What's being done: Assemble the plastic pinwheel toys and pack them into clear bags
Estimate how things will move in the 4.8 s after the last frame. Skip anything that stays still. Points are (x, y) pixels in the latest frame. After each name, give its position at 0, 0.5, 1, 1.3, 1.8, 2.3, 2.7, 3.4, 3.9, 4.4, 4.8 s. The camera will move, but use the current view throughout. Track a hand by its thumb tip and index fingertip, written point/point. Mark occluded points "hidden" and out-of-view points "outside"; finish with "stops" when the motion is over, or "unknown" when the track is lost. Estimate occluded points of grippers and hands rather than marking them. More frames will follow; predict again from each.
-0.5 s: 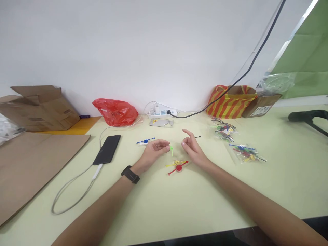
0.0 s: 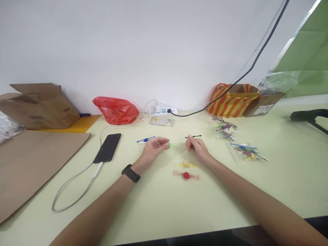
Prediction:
green plastic spinner: (170, 145) (167, 140) (145, 128) (154, 129) (158, 148) hidden hidden hidden hidden hidden hidden
black plastic arrow: (194, 136) (194, 136) (192, 139) (191, 136) (187, 137) (185, 137) (170, 140) (173, 148) (172, 148) (168, 150) (171, 147)
black round spinner base: (160, 141) (160, 141) (160, 141) (160, 141) (160, 141) (160, 142) (163, 139) (174, 147) (172, 149) stops
left hand: (170, 145)/(169, 142) (166, 140)/(166, 137) (144, 128)/(145, 125) (152, 133)/(151, 126) (167, 145)/(163, 152) (164, 145)/(165, 143) (166, 142)/(168, 138) (177, 152)/(178, 147) (175, 152)/(176, 148) (173, 149)/(174, 147) (173, 150)/(171, 148)
right hand: (190, 136)/(191, 152) (194, 138)/(192, 134) (196, 139)/(194, 139) (196, 137)/(194, 138) (194, 141)/(189, 142) (190, 140)/(187, 141) (187, 139)/(185, 138) (180, 151)/(177, 150) (180, 151)/(177, 152) (180, 149)/(176, 151) (184, 147)/(180, 134)

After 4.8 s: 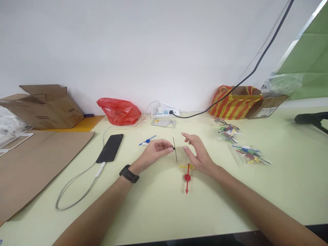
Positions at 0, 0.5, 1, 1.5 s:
right hand: (186, 148)/(182, 136) (193, 145)/(192, 157) (192, 146)/(186, 152) (192, 146)/(185, 145)

